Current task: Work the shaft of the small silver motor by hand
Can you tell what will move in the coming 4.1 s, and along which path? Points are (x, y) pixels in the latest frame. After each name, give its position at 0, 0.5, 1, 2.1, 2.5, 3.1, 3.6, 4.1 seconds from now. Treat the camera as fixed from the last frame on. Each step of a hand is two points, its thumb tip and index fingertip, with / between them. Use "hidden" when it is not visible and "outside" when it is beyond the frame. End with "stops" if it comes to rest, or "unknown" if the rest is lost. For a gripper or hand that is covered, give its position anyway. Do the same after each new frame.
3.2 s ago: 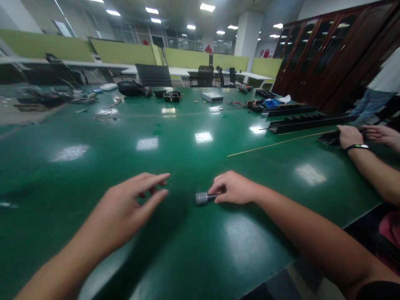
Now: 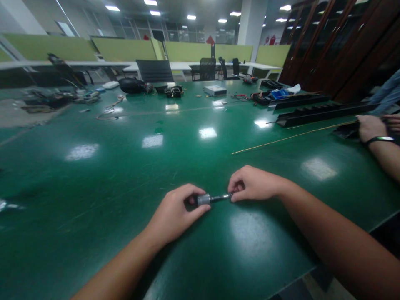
right hand: (234, 202)/(231, 197) (234, 202)/(231, 197) (216, 204)/(213, 200) (216, 203)/(213, 199) (221, 202)/(218, 199) (228, 200)/(225, 198) (233, 199)/(230, 195) (231, 201)/(228, 196)

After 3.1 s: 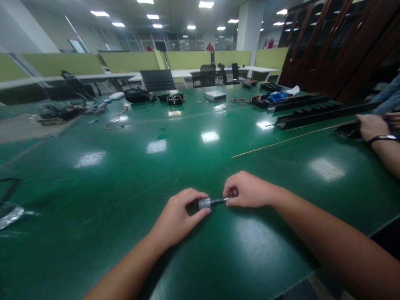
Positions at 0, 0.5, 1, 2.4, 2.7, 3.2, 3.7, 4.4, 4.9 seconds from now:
right hand: (228, 204)/(225, 202) (234, 203)/(230, 199) (231, 205)/(229, 200) (217, 207)/(216, 203) (220, 207)/(219, 203) (227, 205)/(225, 202) (238, 203)/(236, 198) (216, 207)/(215, 202) (217, 208)/(215, 204)

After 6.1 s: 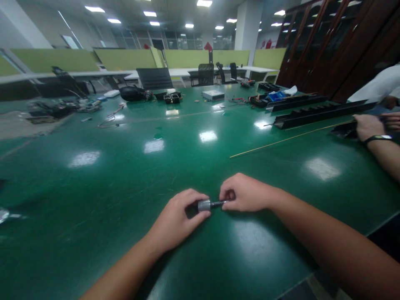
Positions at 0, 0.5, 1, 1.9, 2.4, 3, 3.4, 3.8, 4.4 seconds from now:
right hand: (225, 208)/(223, 205) (240, 206)/(238, 202) (214, 209)/(211, 205) (216, 209)/(214, 205) (227, 207)/(224, 205) (232, 206)/(229, 203) (213, 209)/(210, 205) (214, 209)/(211, 205) (220, 208)/(217, 205)

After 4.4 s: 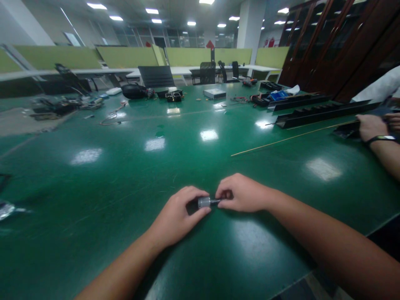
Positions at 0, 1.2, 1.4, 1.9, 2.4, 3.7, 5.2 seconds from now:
right hand: (221, 206)/(218, 203) (214, 206)/(213, 201) (215, 206)/(213, 202) (215, 206)/(212, 203) (219, 206)/(216, 202) (233, 204)/(228, 201) (216, 206)/(213, 202)

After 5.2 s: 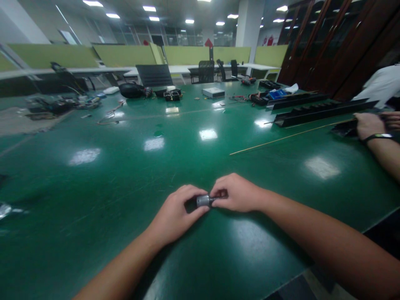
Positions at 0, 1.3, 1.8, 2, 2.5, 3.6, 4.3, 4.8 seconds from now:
right hand: (214, 205)/(211, 201) (231, 204)/(227, 200) (235, 205)/(232, 200) (227, 203)/(225, 198) (213, 204)/(211, 201) (214, 206)/(213, 202) (219, 207)/(217, 203) (227, 205)/(224, 203)

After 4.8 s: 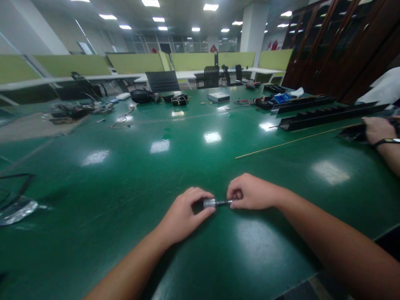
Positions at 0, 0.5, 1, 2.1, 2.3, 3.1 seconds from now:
right hand: (233, 206)/(230, 204) (242, 204)/(239, 201) (217, 206)/(215, 202) (222, 206)/(219, 203) (223, 206)/(219, 203) (228, 205)/(225, 202)

